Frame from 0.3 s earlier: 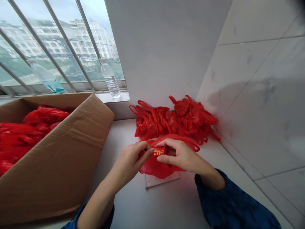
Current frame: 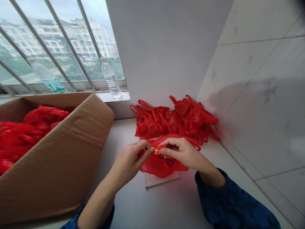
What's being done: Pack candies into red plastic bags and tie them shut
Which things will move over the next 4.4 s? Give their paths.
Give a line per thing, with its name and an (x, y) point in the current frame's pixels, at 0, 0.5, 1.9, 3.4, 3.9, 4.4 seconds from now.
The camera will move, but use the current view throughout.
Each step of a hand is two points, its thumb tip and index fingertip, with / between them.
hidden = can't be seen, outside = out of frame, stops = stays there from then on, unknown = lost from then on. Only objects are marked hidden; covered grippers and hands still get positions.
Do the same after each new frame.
red plastic bag with candies: (163, 160) (164, 160) (163, 154) (168, 154) (165, 155) (164, 152)
left hand: (153, 149)/(150, 157) (153, 148)/(150, 152) (135, 155)/(124, 147) (170, 141)/(170, 130) (161, 131)/(167, 130) (152, 130)/(151, 128)
right hand: (161, 150)/(157, 151) (163, 145)/(160, 153) (196, 149)/(204, 153) (171, 124)/(167, 126) (168, 138)/(167, 137) (186, 152)/(193, 156)

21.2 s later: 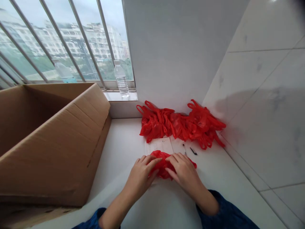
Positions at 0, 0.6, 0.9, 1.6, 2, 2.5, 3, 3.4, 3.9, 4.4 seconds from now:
red plastic bag with candies: (162, 164) (162, 167) (161, 167) (162, 168) (162, 169) (156, 158) (155, 153) (158, 150) (152, 151) (156, 151)
left hand: (156, 169)/(162, 160) (157, 170)/(156, 176) (150, 164)/(148, 173) (156, 169)/(159, 166) (155, 168)/(156, 170) (135, 152)/(135, 150) (148, 135)/(150, 134) (137, 136)/(138, 133) (140, 140)/(141, 142) (143, 150)/(137, 167)
right hand: (169, 167)/(166, 163) (171, 169)/(167, 164) (174, 165)/(169, 165) (168, 166)/(165, 167) (168, 166)/(166, 168) (180, 156)/(178, 154) (167, 136)/(165, 136) (184, 143)/(183, 140) (159, 149)/(168, 158) (162, 154)/(165, 161)

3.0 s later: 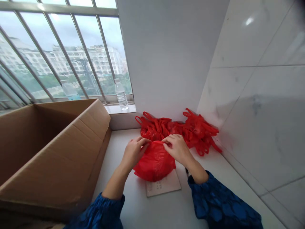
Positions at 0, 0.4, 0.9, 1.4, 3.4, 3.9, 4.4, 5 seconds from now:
red plastic bag with candies: (154, 162) (157, 158) (151, 158) (154, 159) (163, 161) (165, 160) (168, 166) (165, 169)
left hand: (147, 144)/(150, 144) (137, 145)/(138, 142) (139, 148)/(140, 150) (142, 157)/(137, 173) (151, 159)/(158, 153) (152, 160)/(159, 154) (152, 160)/(160, 155) (148, 154)/(155, 153)
right hand: (165, 145)/(163, 145) (181, 150)/(179, 147) (158, 157)/(166, 166) (161, 162)/(164, 169) unknown

